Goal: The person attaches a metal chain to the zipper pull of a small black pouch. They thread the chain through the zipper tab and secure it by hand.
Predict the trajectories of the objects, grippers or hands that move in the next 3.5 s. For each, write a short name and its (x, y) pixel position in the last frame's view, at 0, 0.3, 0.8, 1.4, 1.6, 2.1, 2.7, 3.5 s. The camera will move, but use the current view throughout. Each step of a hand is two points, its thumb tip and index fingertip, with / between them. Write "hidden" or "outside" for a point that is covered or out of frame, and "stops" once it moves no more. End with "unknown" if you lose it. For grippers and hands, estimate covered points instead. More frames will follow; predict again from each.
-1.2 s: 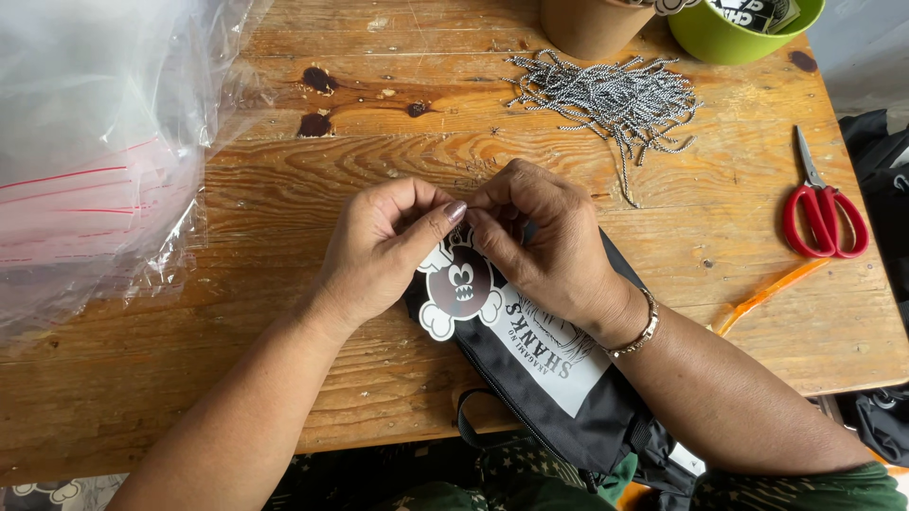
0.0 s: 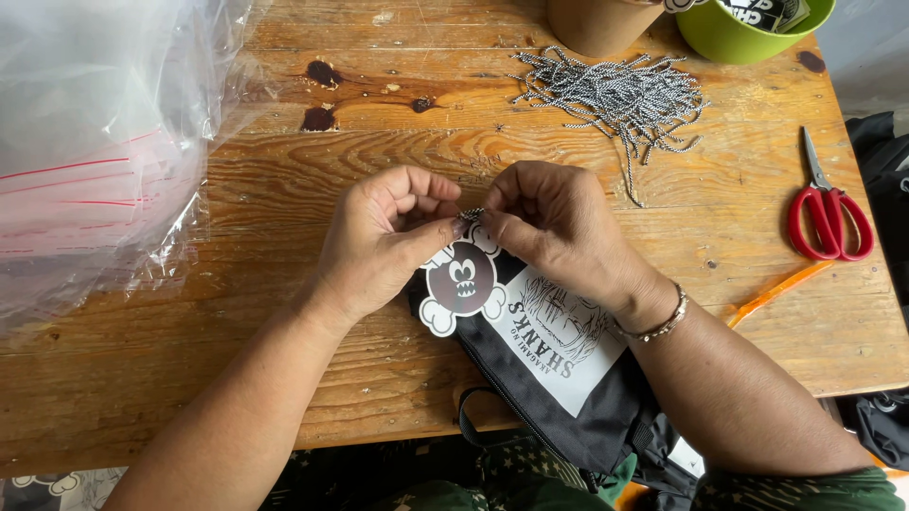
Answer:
skull-and-crossbones tag: (460, 278) (464, 276) (463, 278) (464, 279) (466, 282) (473, 274) (475, 280) (488, 263)
black-and-white chain cord: (472, 217) (477, 202) (469, 205) (476, 206) (477, 221) (472, 190) (478, 215) (484, 197)
left hand: (465, 226)/(458, 200) (466, 212)/(468, 210) (464, 213)/(466, 211) (468, 214)/(467, 214) (474, 220)/(466, 227) (472, 223)/(466, 229) (484, 230)/(475, 232) (477, 216)/(473, 217)
right hand: (482, 220)/(489, 222) (505, 166)/(505, 153) (476, 205)/(461, 184) (487, 195)/(496, 199) (485, 205)/(509, 216) (493, 178)/(506, 184) (487, 212)/(464, 190) (501, 174)/(513, 173)

